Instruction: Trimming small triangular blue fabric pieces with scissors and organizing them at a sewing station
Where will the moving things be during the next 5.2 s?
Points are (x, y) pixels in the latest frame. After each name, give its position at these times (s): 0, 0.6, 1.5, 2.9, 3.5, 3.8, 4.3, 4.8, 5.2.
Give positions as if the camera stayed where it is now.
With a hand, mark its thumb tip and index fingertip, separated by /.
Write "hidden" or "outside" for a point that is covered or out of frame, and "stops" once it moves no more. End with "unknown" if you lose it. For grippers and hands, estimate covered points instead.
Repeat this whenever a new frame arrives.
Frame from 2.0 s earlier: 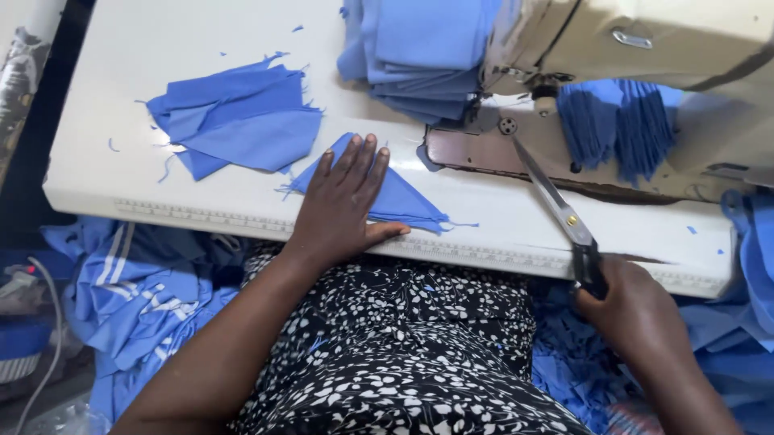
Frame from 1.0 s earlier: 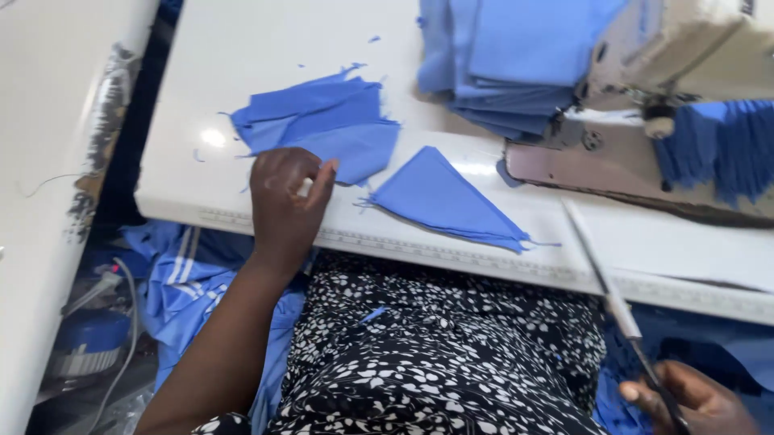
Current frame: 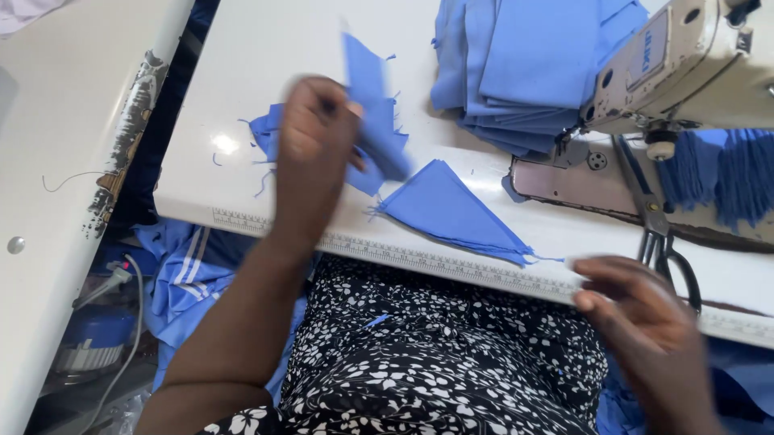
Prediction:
black-handled tailor scissors: (654, 217) (654, 217) (654, 217) (683, 338) (601, 338) (575, 302) (575, 309) (553, 277) (550, 282)
blue fabric triangle: (373, 109) (501, 313) (453, 207) hidden hidden hidden hidden hidden hidden
left hand: (357, 106)/(344, 103) (495, 292)/(487, 287) (421, 182)/(412, 184) (476, 237)/(477, 209) (470, 274)/(497, 247) (473, 280)/(493, 254) (471, 282)/(499, 250) (466, 277)/(488, 253) (467, 277)/(490, 246)
right hand: (583, 298)/(577, 274) (507, 308)/(509, 315) (505, 238)/(512, 239) (675, 409)/(680, 407) (605, 432)/(675, 426) (565, 385)/(628, 382) (591, 373)/(609, 392) (544, 351)/(596, 341) (567, 344)/(587, 363)

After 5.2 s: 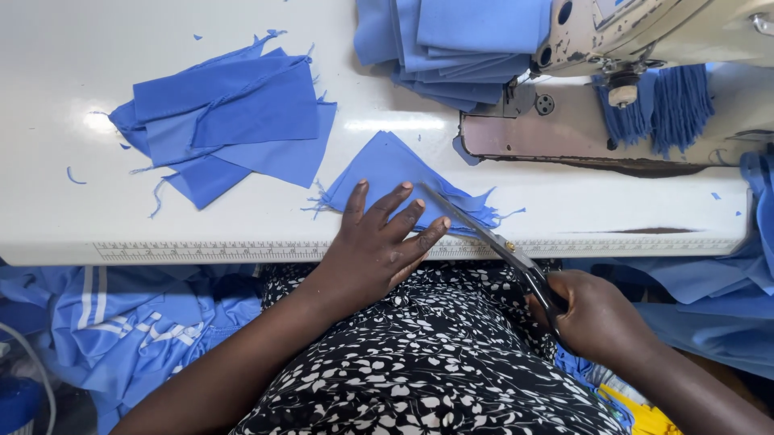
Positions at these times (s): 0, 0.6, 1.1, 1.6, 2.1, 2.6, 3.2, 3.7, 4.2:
black-handled tailor scissors: (508, 248) (486, 227) (472, 217) (458, 210) (442, 193) (444, 198) (628, 332) (520, 279) (513, 260)
stack of blue fabric triangles: (393, 175) (387, 173) (381, 176) (376, 177) (375, 176) (380, 181) (411, 240) (403, 203) (410, 193)
left hand: (424, 258)/(444, 224) (425, 255)/(442, 225) (419, 257)/(440, 223) (420, 258)/(438, 222) (419, 258)/(439, 220) (420, 256)/(434, 229) (430, 213)/(440, 208) (418, 255)/(423, 228) (420, 254)/(425, 224)
right hand: (528, 300)/(548, 314) (487, 283)/(527, 293) (474, 293)/(524, 270) (471, 265)/(491, 275) (447, 256)/(502, 262) (459, 257)/(490, 272) (571, 344)/(555, 382) (521, 340)/(536, 344) (505, 333)/(563, 323)

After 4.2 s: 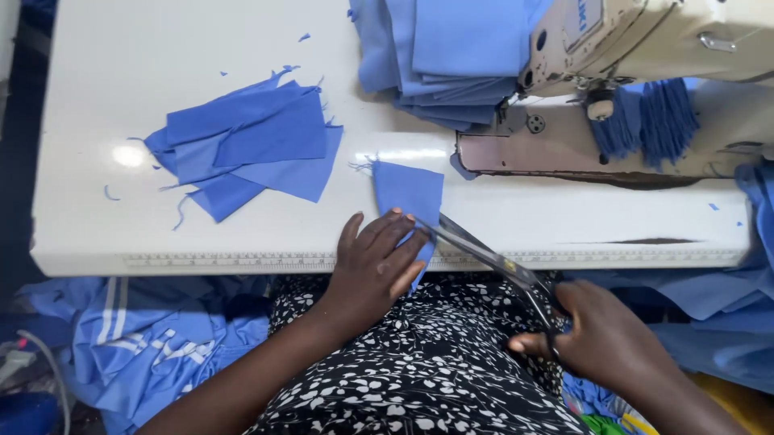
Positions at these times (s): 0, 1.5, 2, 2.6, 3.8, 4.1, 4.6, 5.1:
black-handled tailor scissors: (509, 266) (466, 228) (450, 215) (453, 232) (481, 224) (476, 161) (472, 155) (472, 155)
stack of blue fabric triangles: (409, 203) (406, 201) (403, 203) (398, 229) (346, 265) (326, 271) (500, 273) (647, 132)
left hand: (420, 262)/(424, 233) (415, 263)/(420, 232) (415, 263)/(419, 232) (373, 203)/(365, 176) (333, 212)/(345, 221) (311, 220)/(324, 217) (502, 214)/(508, 205) (553, 77)/(562, 83)
right hand: (507, 341)/(565, 331) (471, 278)/(493, 287) (448, 272)/(489, 279) (445, 293)/(465, 290) (490, 302)/(501, 309) (514, 223)/(516, 199) (509, 310)/(499, 235) (674, 171)/(681, 150)

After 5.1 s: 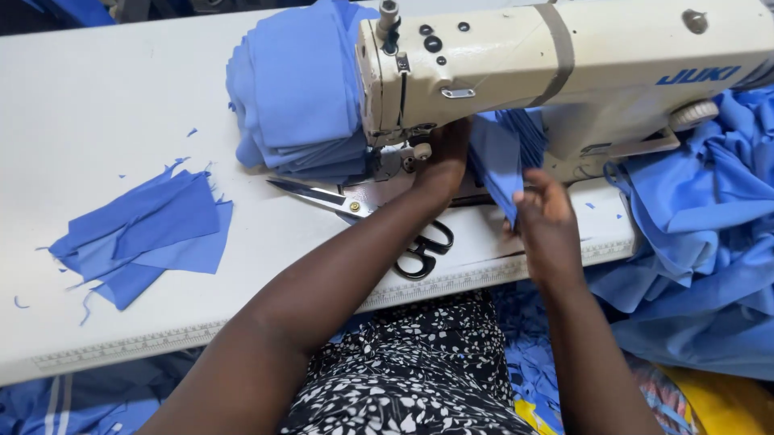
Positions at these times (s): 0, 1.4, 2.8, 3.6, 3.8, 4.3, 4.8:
dark blue fabric triangle: (175, 217) (175, 217) (312, 267) (311, 301) (283, 268) (254, 265) (261, 286)
left hand: (422, 128)/(425, 134) (187, 286)/(184, 274) (239, 281)/(252, 245) (273, 297)/(284, 280) (236, 253)/(244, 251) (283, 291)/(264, 254) (284, 283)/(267, 241)
right hand: (517, 195)/(523, 175) (275, 317)/(273, 295) (295, 259)/(297, 254) (308, 289)/(304, 268) (334, 279)/(329, 256) (285, 313)/(284, 271) (337, 332)/(325, 284)

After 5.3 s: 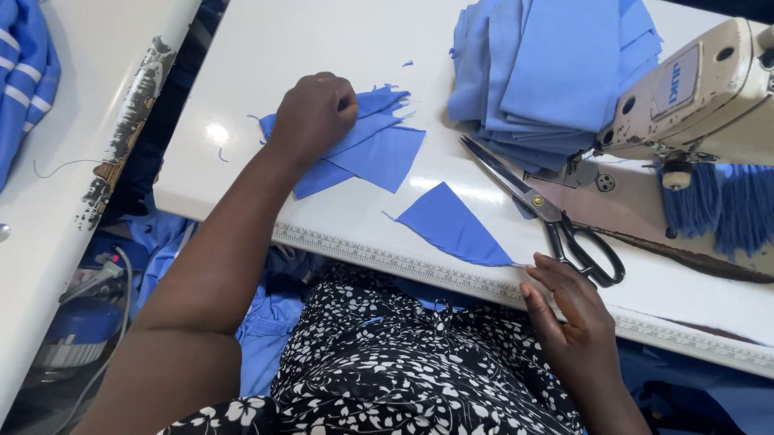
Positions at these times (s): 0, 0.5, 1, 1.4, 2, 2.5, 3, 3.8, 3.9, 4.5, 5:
dark blue fabric triangle: (365, 103) (332, 40) (453, 165) (488, 270) (506, 310) (482, 250) (480, 226) (491, 236) (477, 236) stops
light blue fabric triangle: (363, 127) (326, 103) (332, 105) (332, 105) (332, 105) (332, 105) (332, 105) (332, 105) (332, 105) (343, 64) (562, 275)
left hand: (347, 111)/(345, 113) (308, 58)/(298, 63) (449, 133)/(444, 129) (507, 222)/(504, 221) (475, 287)/(483, 280) (452, 219)/(446, 213) (438, 196)/(428, 194) (484, 279)/(484, 216) (481, 276)/(482, 212) (321, 86)/(319, 95) (511, 320)/(515, 280)
right hand: (526, 295)/(526, 270) (525, 292)/(521, 272) (539, 261)/(543, 240) (529, 254)/(528, 237) (527, 290)/(528, 282) (514, 278)/(520, 264) (506, 255)/(510, 246) (521, 269)/(537, 261) (545, 270)/(560, 276) (625, 245)/(626, 250) (543, 265)/(531, 232)

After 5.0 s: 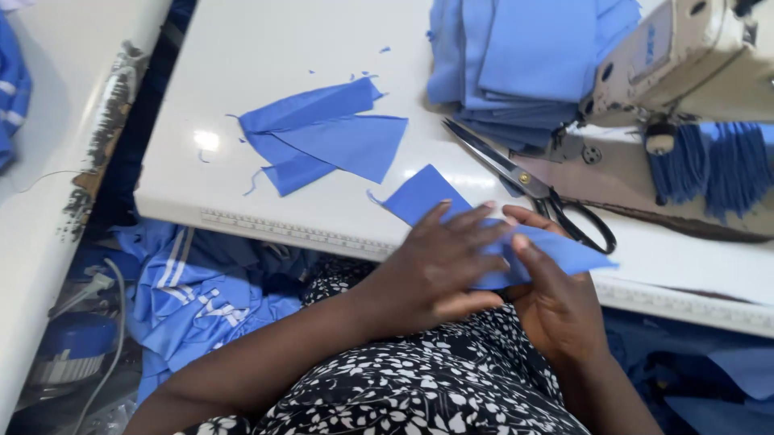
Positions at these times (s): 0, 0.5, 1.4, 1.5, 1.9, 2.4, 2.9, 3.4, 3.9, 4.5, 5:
light blue fabric triangle: (538, 254) (472, 237) (449, 210) (460, 214) (434, 210) (434, 210) (434, 210) hidden hidden hidden hidden
light blue fabric triangle: (357, 144) (357, 144) (357, 144) (357, 144) (357, 144) (348, 95) (467, 302) (451, 219) (446, 217) (441, 222) (441, 222)
dark blue fabric triangle: (296, 174) (296, 174) (296, 174) (296, 174) (296, 174) (296, 174) (296, 174) (296, 174) (296, 174) (296, 174) (327, 171)
left hand: (493, 304)/(494, 263) (428, 213)/(421, 216) (430, 208)/(433, 187) (459, 242)/(460, 203) (428, 206)/(423, 181) (361, 108)/(359, 115) (449, 261)/(465, 255) (433, 184)/(421, 182) (426, 184)/(415, 176) (395, 203)/(387, 171) (276, 180)/(270, 182)
right hand: (523, 247)/(511, 214) (508, 267)/(514, 252) (477, 247)/(494, 224) (477, 250)/(494, 227) (504, 255)/(514, 252) (479, 253)/(500, 223) (463, 300)/(468, 288) (505, 253)/(504, 243) (494, 253)/(502, 241) (504, 260)/(521, 247) (522, 270)/(533, 267)

